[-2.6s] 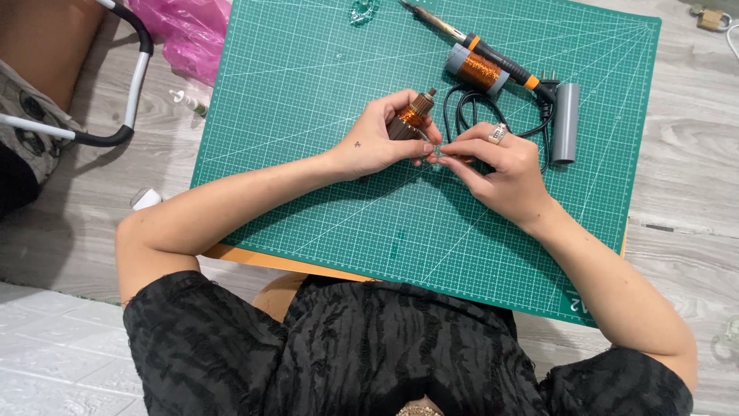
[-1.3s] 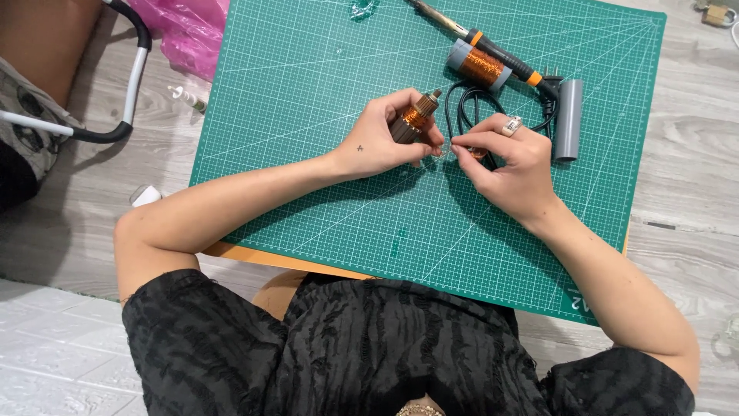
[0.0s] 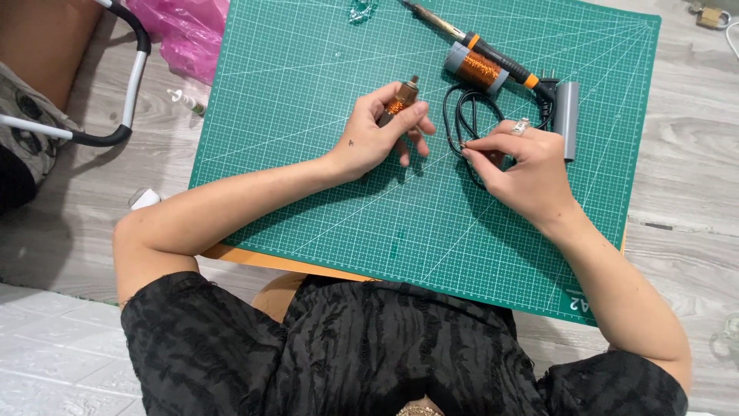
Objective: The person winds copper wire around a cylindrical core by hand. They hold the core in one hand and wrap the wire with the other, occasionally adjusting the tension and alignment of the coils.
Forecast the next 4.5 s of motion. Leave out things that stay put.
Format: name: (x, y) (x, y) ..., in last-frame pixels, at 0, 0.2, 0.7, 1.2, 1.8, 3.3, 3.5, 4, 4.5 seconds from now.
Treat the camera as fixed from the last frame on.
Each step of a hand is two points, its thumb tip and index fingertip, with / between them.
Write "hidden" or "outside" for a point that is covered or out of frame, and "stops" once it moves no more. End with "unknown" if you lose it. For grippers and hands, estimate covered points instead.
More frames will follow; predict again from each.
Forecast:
cylindrical core wound with copper wire: (398, 104) (385, 93) (384, 92) (402, 99) (408, 107) (415, 122) (426, 165) (433, 208) (435, 184)
left hand: (422, 103)/(423, 112) (407, 88)/(408, 99) (405, 87)/(407, 100) (422, 100)/(421, 115) (427, 112)/(422, 125) (443, 136)/(434, 117) (442, 176)/(451, 161) (442, 207)/(451, 198) (443, 195)/(442, 171)
right hand: (472, 146)/(469, 149) (479, 148)/(477, 151) (510, 136)/(507, 143) (452, 147)/(445, 115) (453, 146)/(439, 142) (489, 148)/(459, 147) (477, 153)/(459, 154) (464, 148)/(459, 148) (462, 161)/(463, 159)

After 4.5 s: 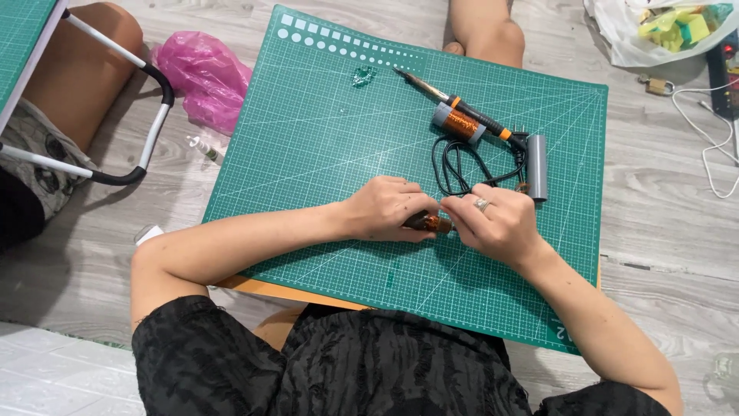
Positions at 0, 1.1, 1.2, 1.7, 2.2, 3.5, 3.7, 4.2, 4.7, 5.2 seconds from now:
cylindrical core wound with copper wire: (426, 222) (419, 183) (420, 187) (434, 208) (424, 190) (425, 223) (427, 219) (419, 209) (426, 188) (422, 176)
left hand: (434, 231)/(432, 210) (432, 198)/(433, 169) (433, 199)/(434, 174) (436, 214)/(446, 198) (432, 201)/(436, 175) (432, 226)/(440, 214) (432, 225)/(438, 210) (432, 219)/(429, 193) (430, 203)/(427, 176) (435, 191)/(430, 169)
right hand: (449, 201)/(450, 200) (441, 196)/(437, 199) (445, 194)/(442, 200) (448, 201)/(444, 207) (445, 204)/(436, 209) (448, 200)/(446, 201) (445, 200)/(450, 203) (436, 201)/(446, 205) (432, 202)/(436, 201) (448, 192)/(437, 189)

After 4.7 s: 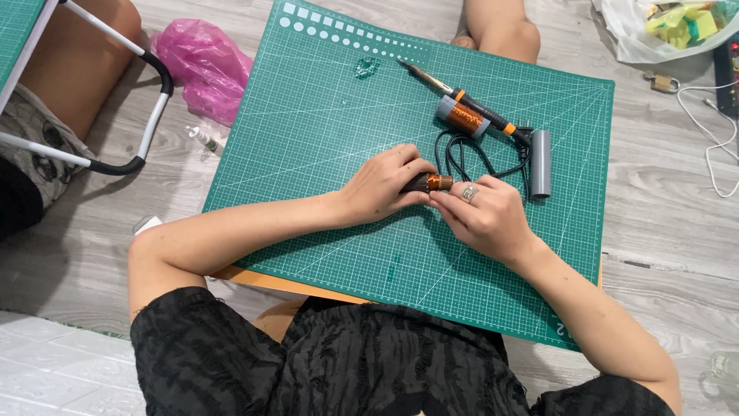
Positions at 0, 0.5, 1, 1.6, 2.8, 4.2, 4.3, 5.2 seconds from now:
cylindrical core wound with copper wire: (428, 183) (426, 170) (422, 170) (429, 213) (428, 182) (419, 173) (419, 171) (411, 153)
left hand: (433, 197)/(430, 170) (438, 186)/(434, 163) (433, 174)/(435, 168) (440, 227)/(434, 200) (439, 200)/(432, 171) (434, 183)/(434, 177) (433, 181)/(432, 177) (431, 173)/(429, 158)
right hand: (435, 196)/(439, 196) (451, 187)/(440, 183) (449, 184)/(448, 188) (444, 182)/(446, 184) (445, 196)/(448, 197) (442, 196)/(440, 196) (440, 196)/(441, 197) (437, 201)/(438, 181)

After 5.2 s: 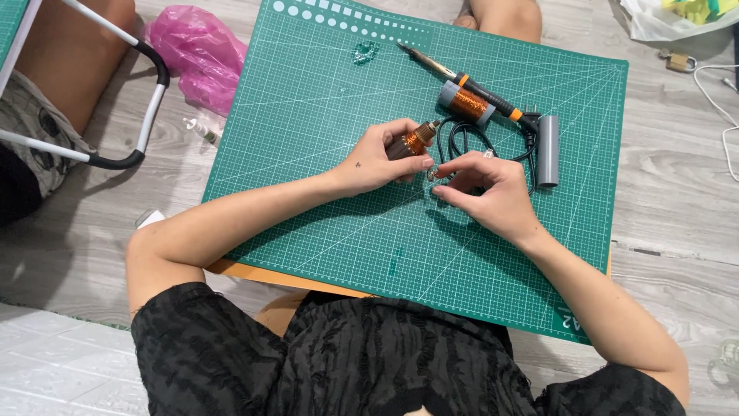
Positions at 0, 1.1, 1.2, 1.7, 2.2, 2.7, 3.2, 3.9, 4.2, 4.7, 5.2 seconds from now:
cylindrical core wound with copper wire: (411, 142) (420, 162) (420, 160) (419, 156) (418, 155) (415, 146) (413, 143) (401, 131) (397, 129) (395, 127) (404, 130)
left hand: (432, 162)/(430, 147) (427, 191)/(439, 168) (426, 190)/(438, 168) (425, 186)/(437, 163) (425, 186)/(435, 162) (430, 176)/(432, 151) (431, 159)/(430, 150) (427, 155)/(419, 131) (426, 150)/(416, 129) (427, 146)/(412, 126) (427, 160)/(418, 127)
right hand: (439, 192)/(440, 170) (453, 176)/(446, 175) (452, 175)/(447, 175) (463, 167)/(456, 168) (462, 165)/(459, 160) (436, 191)/(446, 158) (447, 178)/(442, 165) (460, 176)/(447, 161) (488, 159)/(470, 147) (499, 157)/(476, 148) (445, 175)/(447, 160)

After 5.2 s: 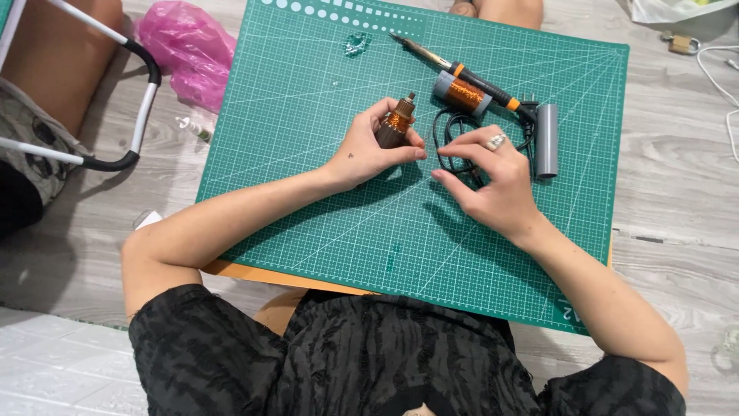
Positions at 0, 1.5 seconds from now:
left hand: (421, 152)/(411, 119) (427, 166)/(423, 134)

